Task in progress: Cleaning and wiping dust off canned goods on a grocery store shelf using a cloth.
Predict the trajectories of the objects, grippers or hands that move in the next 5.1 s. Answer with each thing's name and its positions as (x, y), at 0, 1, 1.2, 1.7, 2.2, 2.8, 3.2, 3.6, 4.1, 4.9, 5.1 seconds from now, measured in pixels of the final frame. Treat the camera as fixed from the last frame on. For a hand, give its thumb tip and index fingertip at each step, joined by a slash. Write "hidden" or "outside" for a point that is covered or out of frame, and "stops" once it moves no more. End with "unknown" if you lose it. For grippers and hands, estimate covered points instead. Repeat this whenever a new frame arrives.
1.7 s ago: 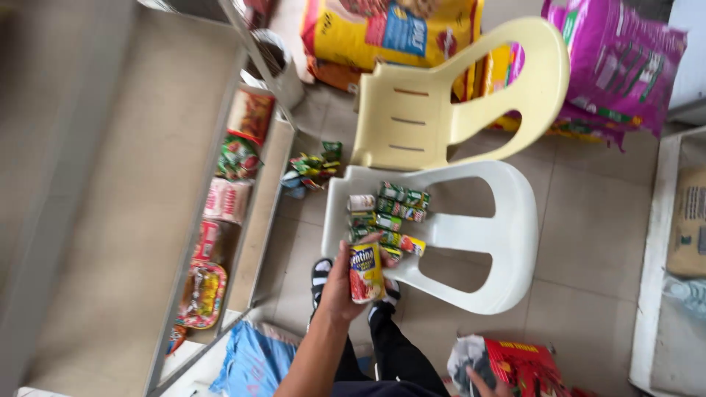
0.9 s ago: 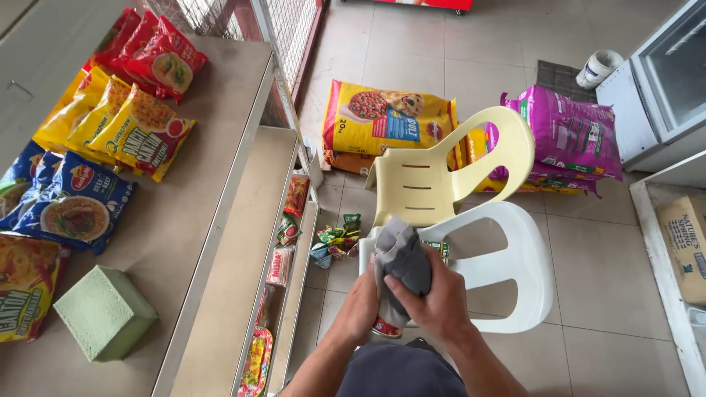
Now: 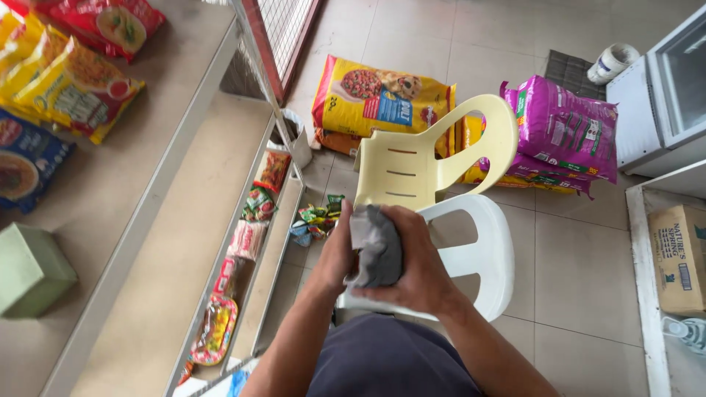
yellow-labelled tin can: hidden hidden (392, 261) (351, 252) (313, 243) (330, 250) (343, 254) (350, 269) (347, 259) (344, 251) (337, 254)
grey cloth: (375, 248) (404, 251) (414, 221) (342, 232) (328, 203) (307, 237) (353, 215) (348, 226) (368, 211) (367, 201) (323, 246)
left hand: (346, 208)/(382, 216) (358, 215)/(379, 202) (342, 216)/(380, 197) (300, 202)/(344, 189) (282, 190)/(333, 190) (291, 183)/(343, 188) (303, 198)/(353, 199) (311, 204)/(361, 200) (305, 202)/(361, 198) (313, 199)/(356, 198) (307, 195)/(348, 198)
right hand: (364, 276)/(386, 209) (413, 271)/(400, 206) (413, 257)/(401, 201) (349, 260)/(345, 187) (318, 232)/(323, 189) (313, 239)/(325, 189) (344, 223)/(354, 180) (340, 237)/(357, 188) (344, 229)/(376, 179) (344, 239)/(363, 187) (317, 270)/(323, 195)

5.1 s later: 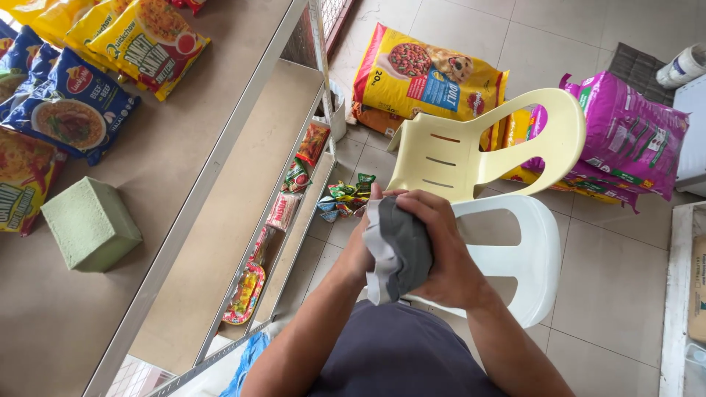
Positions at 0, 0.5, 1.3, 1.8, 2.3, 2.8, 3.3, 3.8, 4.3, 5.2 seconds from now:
yellow-labelled tin can: (393, 252) (373, 257) (358, 247) (396, 261) (453, 253) (437, 249) (420, 244) (416, 258) (411, 271) (457, 279)
grey cloth: (396, 249) (389, 222) (385, 214) (418, 234) (501, 228) (510, 245) (462, 231) (400, 241) (459, 231) (501, 239)
left hand: (370, 187)/(409, 194) (347, 188)/(389, 193) (333, 194)/(381, 204) (395, 223)/(414, 219) (447, 214)/(467, 217) (489, 222)/(499, 209) (423, 206)/(437, 213) (404, 198)/(429, 219) (424, 221)/(439, 228) (462, 232)/(474, 228)
right hand: (384, 271)/(406, 197) (375, 241)/(392, 185) (375, 239)/(389, 187) (409, 256)/(430, 197) (481, 250)/(506, 200) (501, 260)/(537, 207) (438, 239)/(484, 194) (410, 253)/(458, 217) (446, 245)/(484, 213) (488, 244)/(526, 207)

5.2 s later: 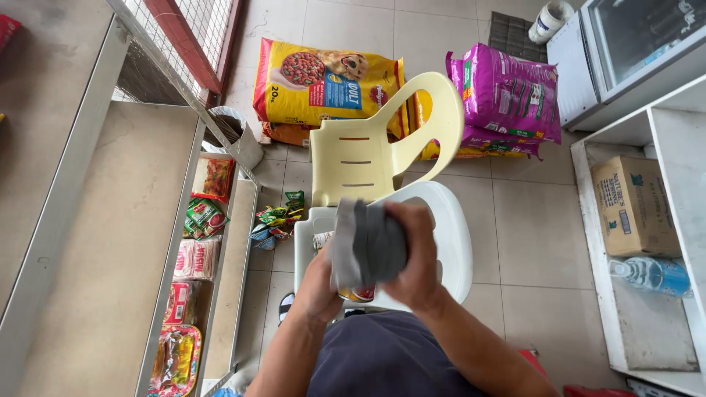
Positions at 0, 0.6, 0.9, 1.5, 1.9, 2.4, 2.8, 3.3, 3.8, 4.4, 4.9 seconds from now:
yellow-labelled tin can: (357, 289) (346, 270) (341, 261) hidden hidden hidden hidden (327, 206) (338, 220) (349, 235) (305, 243)
grey cloth: (368, 245) (322, 259) (346, 208) (259, 212) (282, 213) (252, 205) (264, 200) (358, 182) (370, 194) (365, 188) (282, 202)
left hand: (349, 241)/(365, 231) (343, 238)/(349, 227) (325, 217)/(351, 211) (287, 194)/(318, 192) (303, 208)/(324, 197) (280, 184)/(309, 183) (290, 186)/(306, 175) (308, 163)/(346, 168) (338, 187)/(368, 176) (328, 200)/(350, 193) (288, 208)/(304, 193)
right hand: (359, 252)/(383, 206) (341, 267)/(349, 214) (342, 227)/(366, 184) (276, 228)/(312, 174) (267, 223)/(313, 168) (249, 232)/(277, 155) (279, 217)/(287, 150) (345, 212)/(360, 159) (369, 221)/(381, 154) (359, 219)/(369, 164) (275, 229)/(308, 154)

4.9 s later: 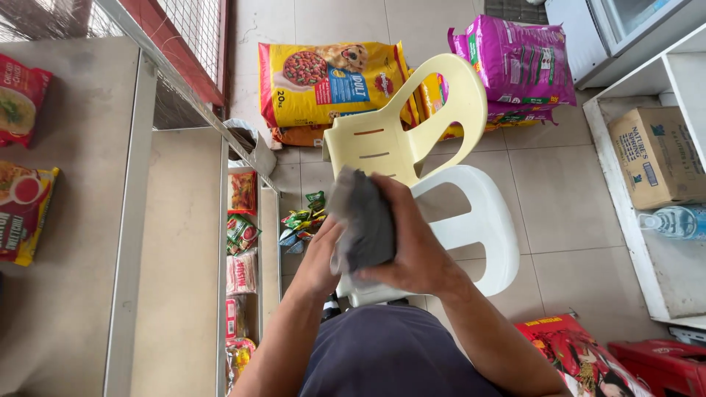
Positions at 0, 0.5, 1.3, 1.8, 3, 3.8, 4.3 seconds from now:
yellow-labelled tin can: (370, 255) (327, 272) (353, 246) hidden (360, 252) (368, 249) (377, 255)
grey cloth: (361, 224) (341, 227) (382, 198) (373, 223) (391, 222) (398, 224) (388, 208)
left hand: (345, 223)/(356, 204) (318, 217)/(340, 206) (345, 211)/(361, 195) (362, 201)/(377, 185) (348, 183)/(385, 185) (356, 194)/(395, 206) (358, 205)/(383, 204)
right hand: (356, 251)/(380, 172) (324, 255)/(356, 189) (364, 238)/(386, 179) (369, 243)/(397, 172) (378, 231)/(396, 184) (384, 237)/(400, 194) (377, 234)/(396, 179)

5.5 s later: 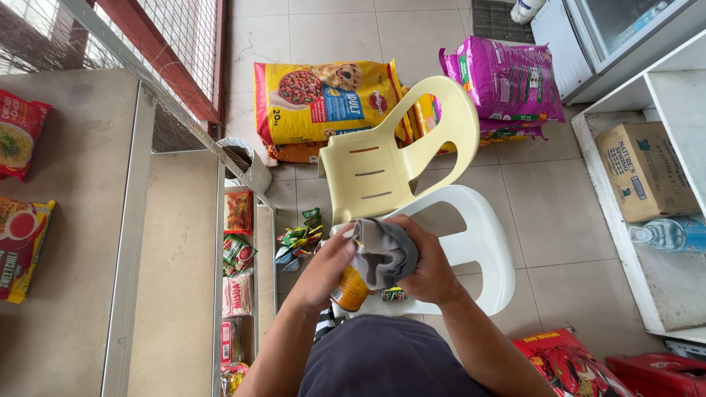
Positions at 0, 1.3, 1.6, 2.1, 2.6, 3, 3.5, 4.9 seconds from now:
yellow-labelled tin can: (352, 285) hidden hidden (363, 266) (363, 262) (363, 258) stops
grey cloth: (383, 253) (366, 277) (368, 281) (394, 263) (376, 264) (371, 284) (388, 246) (386, 232)
left hand: (348, 238)/(365, 225) (379, 278)/(373, 228) (374, 270)/(371, 232) (389, 290)/(386, 243) (381, 272)/(375, 233) (377, 273)/(371, 232) (379, 272)/(370, 232) (384, 278)/(377, 232)
right hand: (379, 262)/(380, 227) (369, 284)/(374, 234) (364, 294)/(365, 245) (384, 281)/(388, 237) (379, 276)/(381, 232) (370, 303)/(370, 246) (382, 267)/(391, 219) (381, 261)/(389, 223)

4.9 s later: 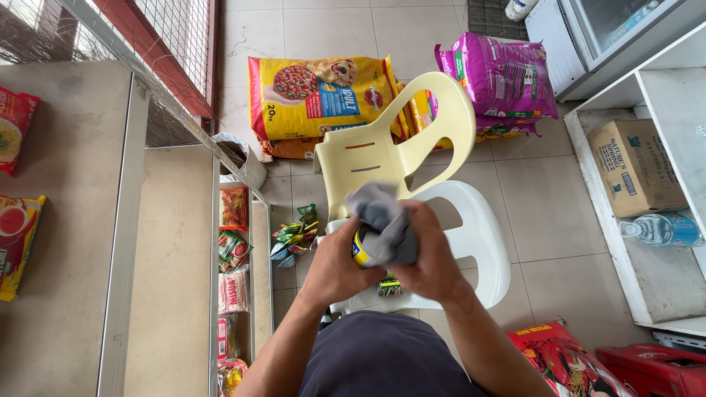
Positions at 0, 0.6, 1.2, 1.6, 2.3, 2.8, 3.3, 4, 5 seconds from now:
yellow-labelled tin can: (364, 247) (351, 242) (354, 255) (372, 251) (404, 260) (405, 273) (391, 288) (339, 318) (340, 334)
grey cloth: (384, 224) (385, 261) (380, 265) (406, 229) (441, 251) (444, 268) (452, 237) (403, 290) (370, 383)
left hand: (382, 270)/(375, 225) (369, 260)/(359, 219) (381, 265)/(369, 225) (392, 274)/(381, 232) (432, 278)/(414, 240) (426, 281)/(407, 250) (415, 306)/(393, 267) (360, 331)/(336, 295) (353, 363)/(346, 314)
right hand: (379, 253)/(387, 216) (390, 275)/(381, 233) (388, 287)/(375, 237) (398, 260)/(401, 220) (439, 277)/(433, 234) (439, 292)/(425, 248) (437, 284)/(419, 255) (399, 327)/(388, 298) outside/(358, 356)

